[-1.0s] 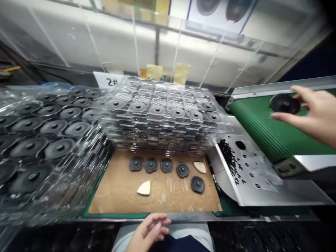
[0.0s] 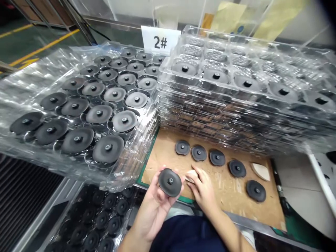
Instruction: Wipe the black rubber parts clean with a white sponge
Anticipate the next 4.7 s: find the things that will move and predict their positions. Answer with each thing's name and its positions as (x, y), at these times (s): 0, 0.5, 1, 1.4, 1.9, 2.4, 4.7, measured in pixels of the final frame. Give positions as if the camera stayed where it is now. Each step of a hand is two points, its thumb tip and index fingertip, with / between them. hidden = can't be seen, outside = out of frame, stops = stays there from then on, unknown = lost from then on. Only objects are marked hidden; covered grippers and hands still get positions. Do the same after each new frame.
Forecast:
black rubber disc: (170, 182) (179, 182) (202, 188) (218, 188) (223, 192) (226, 177) (244, 226)
white wedge sponge: (190, 179) (192, 197) (218, 198) (233, 202) (240, 184) (246, 201) (236, 181)
left hand: (161, 189)/(165, 169) (179, 193)/(170, 169) (207, 202)/(188, 173) (227, 202)/(203, 172) (236, 201)/(210, 172) (232, 186)/(211, 159) (243, 211)/(246, 209)
right hand: (190, 182)/(185, 177) (195, 198)/(186, 185) (219, 204)/(210, 191) (236, 204)/(226, 191) (245, 205)/(231, 188) (250, 206)/(238, 194) (239, 185)/(230, 181)

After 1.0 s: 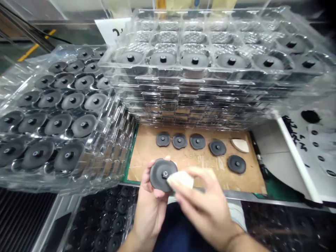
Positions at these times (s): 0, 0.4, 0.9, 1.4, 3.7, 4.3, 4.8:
black rubber disc: (164, 175) (179, 172) (186, 174) (186, 160) (201, 200) (185, 184) (186, 195)
white wedge sponge: (181, 181) (194, 181) (198, 164) (212, 177) (198, 161) (196, 176) (183, 180)
left hand: (163, 187)/(154, 163) (182, 183)/(168, 160) (196, 180)/(177, 158) (186, 167)/(175, 146) (196, 188)/(210, 185) (174, 184)/(185, 170) (190, 202)/(184, 180)
right hand: (183, 186)/(172, 176) (197, 182)/(187, 173) (202, 181)/(188, 169) (215, 181)/(205, 172) (201, 164)/(192, 162) (195, 183)/(190, 170) (195, 190)/(173, 191)

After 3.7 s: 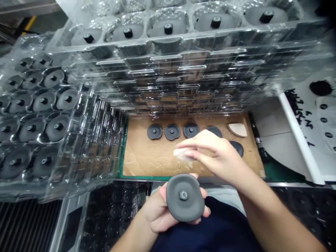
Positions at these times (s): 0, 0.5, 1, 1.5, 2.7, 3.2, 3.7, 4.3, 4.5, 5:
black rubber disc: (184, 197) (169, 180) (170, 193) (169, 200) (174, 185) (171, 193) (177, 201) (175, 183) (175, 182) (170, 176)
white wedge sponge: (183, 155) (190, 166) (158, 181) hidden (187, 183) (193, 167) (192, 179) (190, 208) (203, 188) (174, 176)
left hand: (176, 186)/(197, 178) (155, 182)/(171, 165) (170, 201)/(170, 176) (163, 200)/(167, 172) (167, 199)/(172, 161) (155, 201)/(175, 170) (163, 204)/(187, 177) (172, 206)/(170, 163) (171, 207)/(169, 161) (167, 187)/(165, 156)
right hand: (185, 158)/(177, 156) (189, 174)/(184, 161) (169, 192)/(149, 193) (163, 185)/(147, 190) (193, 185)/(180, 182) (196, 165)/(188, 162) (192, 200)/(169, 205) (201, 205)/(185, 199) (210, 188)/(198, 180) (189, 180)/(172, 175)

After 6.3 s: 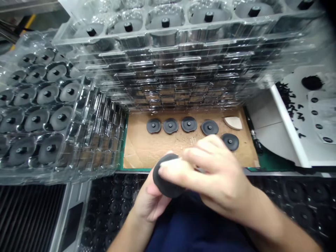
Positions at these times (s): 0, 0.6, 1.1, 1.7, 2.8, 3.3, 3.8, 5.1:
black rubber disc: (170, 176) (176, 175) (168, 167) (160, 160) hidden (148, 167) (142, 167) (222, 192)
white wedge sponge: (169, 165) (206, 161) (155, 174) (185, 168) hidden (182, 149) (157, 164) (176, 153)
left hand: (167, 179)/(172, 151) (162, 181)/(178, 156) unknown
right hand: (187, 164)/(169, 169) (203, 161)/(195, 155) (188, 172)/(166, 176) (187, 161)/(183, 160) (160, 173)/(147, 177) (177, 148)/(172, 146) (154, 165)/(146, 159) (232, 187)/(212, 192)

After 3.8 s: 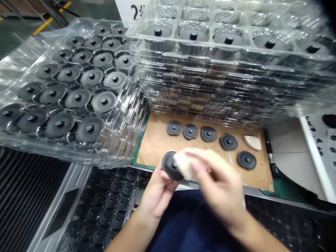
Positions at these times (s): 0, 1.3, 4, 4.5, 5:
black rubber disc: (174, 165) (216, 183) (301, 27) stops
black rubber disc: hidden hidden (265, 195) (169, 153) (161, 157)
white wedge sponge: (186, 165) (193, 158) (193, 158) (191, 160) (176, 160)
left hand: (166, 168)/(172, 154) (242, 196)/(240, 208) (269, 223)/(315, 217) (164, 155)/(163, 142) (161, 162)/(154, 149)
right hand: (192, 166)/(183, 158) (272, 205)/(240, 206) (261, 207)/(238, 184) (189, 163)/(191, 153) (179, 165)/(171, 157)

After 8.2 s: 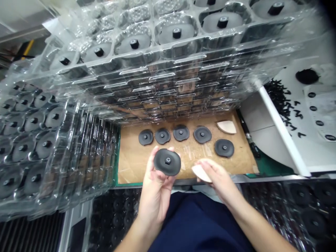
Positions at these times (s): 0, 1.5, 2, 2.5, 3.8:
black rubber disc: (167, 162) hidden (178, 177) (168, 170) (168, 184)
white wedge sponge: (202, 172) hidden (193, 164) (190, 159) (189, 167)
right hand: (198, 161)/(193, 167) (184, 178)/(167, 184) (191, 163)/(185, 154) (188, 160)/(184, 153) (191, 164)/(183, 159)

